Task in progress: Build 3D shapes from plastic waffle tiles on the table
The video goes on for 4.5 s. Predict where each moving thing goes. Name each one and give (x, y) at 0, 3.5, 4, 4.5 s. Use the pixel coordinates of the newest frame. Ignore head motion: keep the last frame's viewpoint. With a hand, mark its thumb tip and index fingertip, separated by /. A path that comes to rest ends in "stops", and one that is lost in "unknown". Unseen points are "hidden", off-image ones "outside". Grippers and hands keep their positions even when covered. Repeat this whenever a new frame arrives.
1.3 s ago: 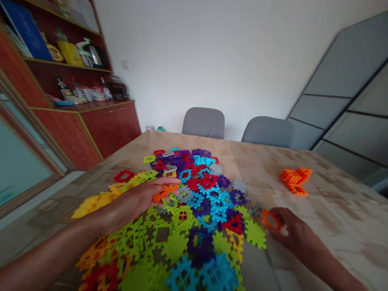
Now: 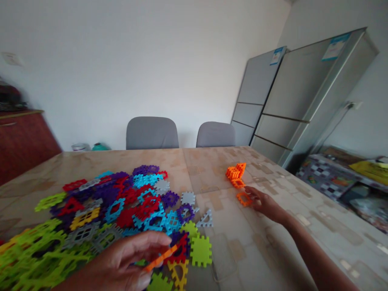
orange open-frame waffle tile: (244, 199) (239, 179) hidden hidden
right hand: (250, 200)/(243, 187) (235, 180)/(244, 172) (237, 185)/(248, 172) (237, 182)/(246, 171)

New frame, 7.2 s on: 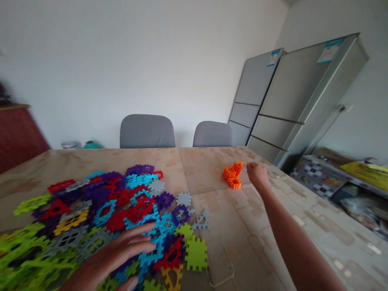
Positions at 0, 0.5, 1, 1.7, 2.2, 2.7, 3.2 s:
pile of multicolored waffle tiles: (103, 226) (103, 226) outside outside outside outside outside
right hand: (244, 168)/(247, 167) (233, 185)/(230, 185) outside (169, 243)/(170, 222) (147, 273)/(145, 245) (143, 220)/(132, 213) (137, 234)/(129, 229)

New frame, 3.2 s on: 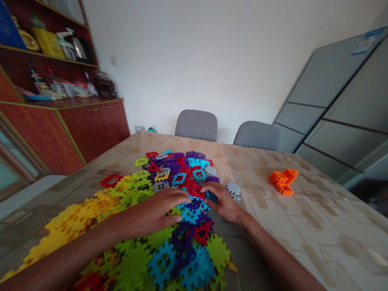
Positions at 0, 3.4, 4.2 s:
pile of multicolored waffle tiles: (149, 214) (146, 226) (146, 226)
left hand: (179, 214)/(190, 201) outside (154, 235)/(175, 213)
right hand: (205, 200)/(200, 194) (228, 269)/(217, 235) (218, 269)/(208, 238)

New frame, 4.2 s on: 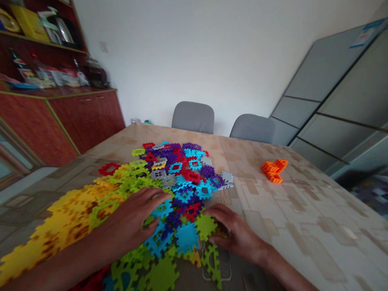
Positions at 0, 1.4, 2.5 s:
left hand: (152, 216)/(171, 196) (172, 215)/(179, 211) (167, 208)/(173, 209)
right hand: (210, 243)/(202, 217) (202, 217)/(204, 217) (209, 216)/(205, 211)

